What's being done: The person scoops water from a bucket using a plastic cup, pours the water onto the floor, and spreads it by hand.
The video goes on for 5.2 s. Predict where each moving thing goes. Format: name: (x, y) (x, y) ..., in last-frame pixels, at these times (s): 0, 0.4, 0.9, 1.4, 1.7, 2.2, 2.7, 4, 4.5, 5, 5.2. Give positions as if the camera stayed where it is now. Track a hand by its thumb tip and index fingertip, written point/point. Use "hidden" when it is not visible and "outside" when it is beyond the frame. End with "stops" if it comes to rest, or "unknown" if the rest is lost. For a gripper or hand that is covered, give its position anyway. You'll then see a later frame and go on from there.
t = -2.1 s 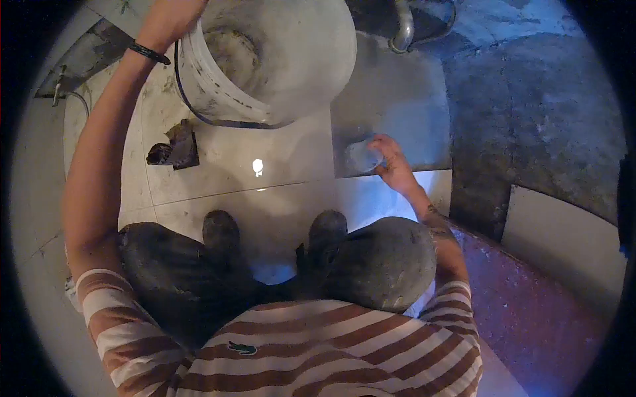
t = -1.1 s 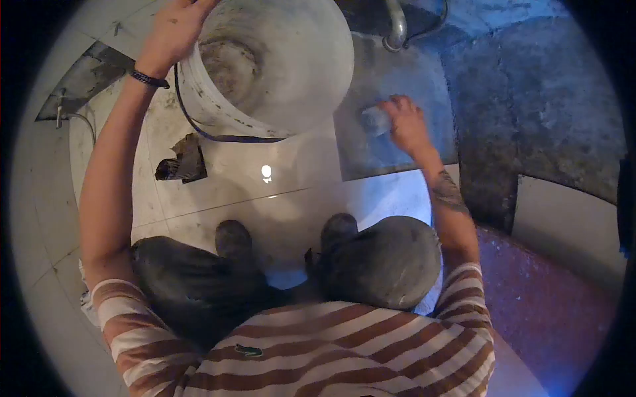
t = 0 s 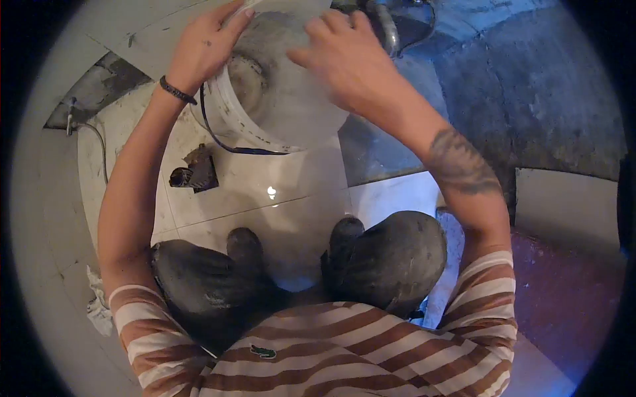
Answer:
white plastic bucket: (275, 77) (279, 75) (283, 65) (289, 74) (281, 81) (279, 65) (280, 65) (276, 66) (270, 65) (260, 75) (266, 73)
clear plastic cup: (316, 40) (410, 71) (416, 137) (366, 68) (296, 28) (423, 124) (378, 112) (432, 132) (375, 108) (325, 23) outside
left hand: (255, 5)/(240, 2) (239, 12)/(234, 2) outside (248, 10)/(237, 2) (241, 15)/(234, 7) outside (228, 2)/(223, 2) (223, 6)/(221, 4) (215, 10)/(209, 8) (225, 14)/(217, 11) (228, 14)/(220, 11)
right hand: (330, 68)/(293, 43) (425, 91)/(427, 54) (421, 146)/(425, 132) (379, 95)/(382, 59) (303, 60)/(286, 38) (427, 134)/(432, 117) (386, 125)/(388, 107) (439, 143)/(443, 126) (378, 124)/(387, 101) (332, 48)/(303, 33) (347, 27)/(314, 4)

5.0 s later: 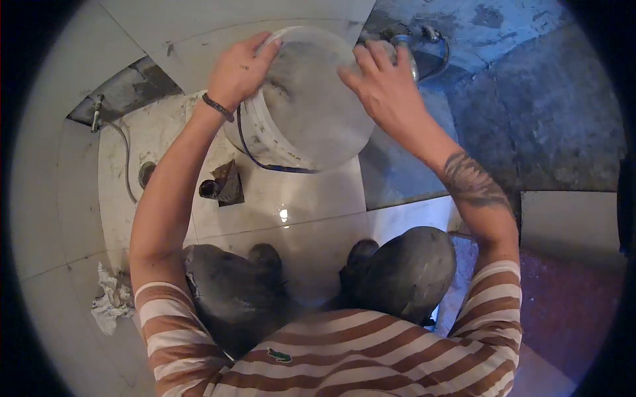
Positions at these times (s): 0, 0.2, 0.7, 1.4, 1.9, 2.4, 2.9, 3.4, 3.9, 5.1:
clear plastic cup: (363, 62) (363, 39) (447, 158) (388, 103) (370, 79) (441, 164) (400, 107) (364, 50) (446, 165) (414, 96)
right hand: (368, 84)/(345, 68) (383, 67)/(357, 45) (449, 165)/(455, 153) (405, 116)/(400, 84) (396, 94)/(383, 62) (445, 172)/(452, 159) (406, 129)/(416, 98) (381, 67)/(366, 43) (451, 173)/(457, 163) (425, 116)/(437, 90)

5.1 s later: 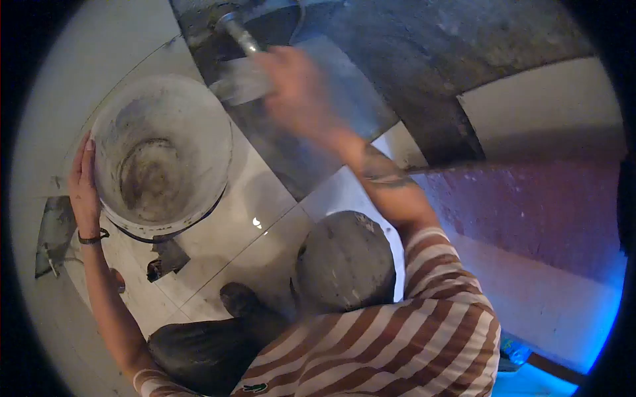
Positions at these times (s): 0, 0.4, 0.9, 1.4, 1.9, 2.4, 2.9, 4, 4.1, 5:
white plastic bucket: (161, 157) (160, 146) (155, 158) (153, 171) (153, 155) (151, 159) (140, 183) (155, 166) stops
clear plastic cup: (241, 81) (339, 99) (224, 114) (85, 154) (345, 98) (250, 116) (99, 161) (289, 223) (291, 237) (291, 237)
left hand: (88, 145)/(89, 134) (84, 138)/(84, 129) (87, 144)/(88, 137) (93, 153)/(93, 140) (80, 147)/(83, 139) (84, 151)/(86, 142) (84, 161)/(86, 148) (86, 155)/(86, 147) stops
right hand: (269, 91)/(262, 55) (349, 112)/(347, 96) (275, 120)/(259, 81) (163, 107)/(132, 104) (356, 107)/(357, 90) (280, 129)/(276, 98) (179, 120)/(143, 117) (296, 223)/(291, 192) (306, 204)/(295, 179) outside

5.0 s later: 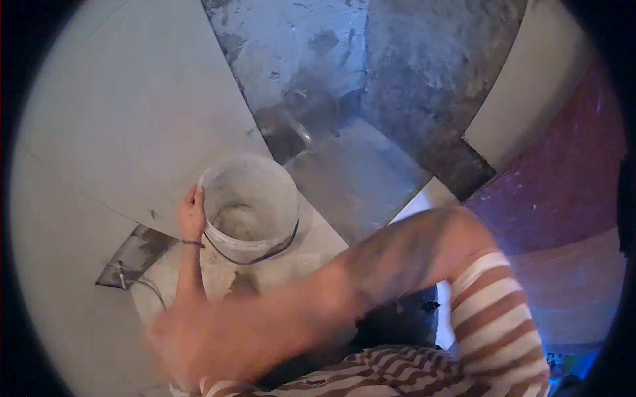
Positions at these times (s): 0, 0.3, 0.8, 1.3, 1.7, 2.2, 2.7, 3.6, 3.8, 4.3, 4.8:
white plastic bucket: (248, 208) (249, 209) (250, 205) (246, 204) (250, 196) (261, 203) (340, 197) (477, 299) (471, 302) stops
clear plastic cup: (345, 261) (345, 261) (345, 261) (344, 255) (343, 251) (450, 323) (480, 351) (513, 331) (507, 321) (494, 328) (460, 348)
left hand: (201, 189)/(196, 186) (202, 189)/(197, 187) (202, 185)/(198, 182) (195, 187)/(193, 188) (207, 168)/(206, 167) (223, 159)/(218, 157) (315, 165)/(298, 136) (502, 266)/(494, 248) stops
right hand: (210, 370)/(196, 353) (190, 378)/(170, 365) (196, 350)/(166, 340) (253, 236)/(226, 219) (352, 278)/(335, 254) (435, 326)/(450, 311) (473, 359)/(484, 349) (508, 340)/(523, 319) (507, 321)/(511, 300) (494, 337)/(505, 321) (461, 354)/(463, 342)

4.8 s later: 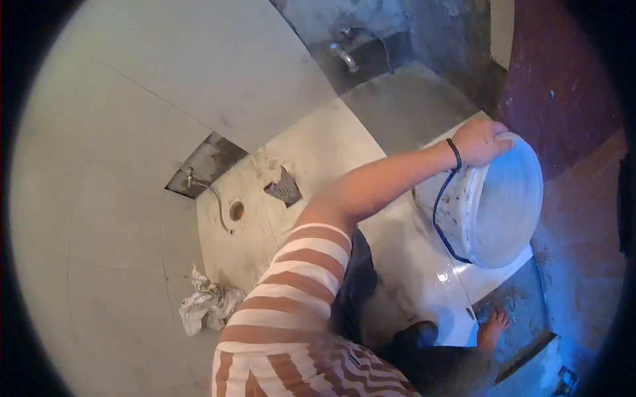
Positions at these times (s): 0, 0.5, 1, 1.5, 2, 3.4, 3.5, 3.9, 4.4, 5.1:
white plastic bucket: (481, 200) (484, 199) (482, 202) (483, 202) (480, 204) (498, 187) (495, 186) (489, 189) stops
clear plastic cup: (487, 313) (545, 262) (563, 258) (502, 311) (490, 309) (495, 309) (487, 303) (534, 272) (551, 226) (492, 300)
left hand: (512, 147)/(507, 136) (515, 150)/(509, 138) (512, 150)/(507, 139) (512, 145)/(506, 136) (508, 145)/(503, 136) (509, 120)/(504, 119) (504, 120)/(497, 119) (507, 132)/(498, 120) (507, 132)/(498, 120) (506, 124)/(498, 121)
right hand: (487, 325)/(493, 310) (545, 283)/(559, 246) (563, 276)/(582, 247) (500, 320)/(512, 306) (490, 318)/(501, 299) (498, 316)/(504, 303) (487, 316)/(492, 302) (529, 290)/(547, 263) (555, 244)/(563, 215) (489, 314)/(502, 297)

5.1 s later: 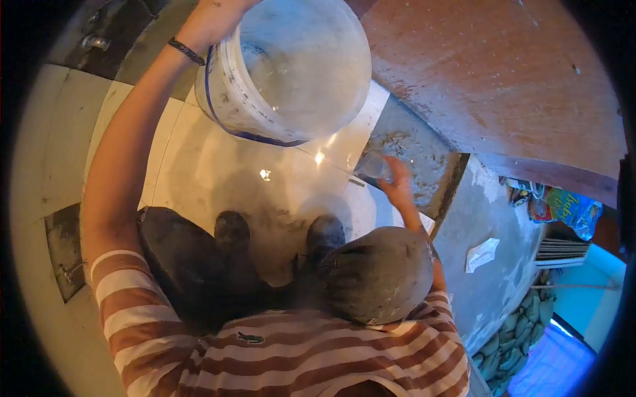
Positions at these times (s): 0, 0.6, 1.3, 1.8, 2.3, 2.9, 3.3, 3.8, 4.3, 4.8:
white plastic bucket: (284, 67) (283, 87) (287, 92) (288, 90) (287, 81) (289, 84) (288, 82) (286, 77) (290, 83) (291, 81)
clear plastic cup: (375, 167) hidden hidden (405, 115) (402, 81) hidden hidden hidden (391, 172) (405, 148)
left hand: outside (293, 3)/(283, 1) (285, 7)/(275, 4) (290, 8)/(280, 7) (292, 6)/(283, 6) (291, 8)/(280, 8) (290, 6)/(281, 7) (291, 8)/(283, 6) (289, 7)/(278, 8) (290, 5)/(283, 3)
right hand: (381, 181)/(384, 159) (384, 55)/(355, 31) (391, 177)/(391, 159) (415, 129)/(416, 100) (420, 86)/(416, 54) (388, 173)/(386, 155) (412, 148)/(417, 127) (416, 58)/(396, 19) (401, 167)/(405, 149) (408, 154)/(415, 135)

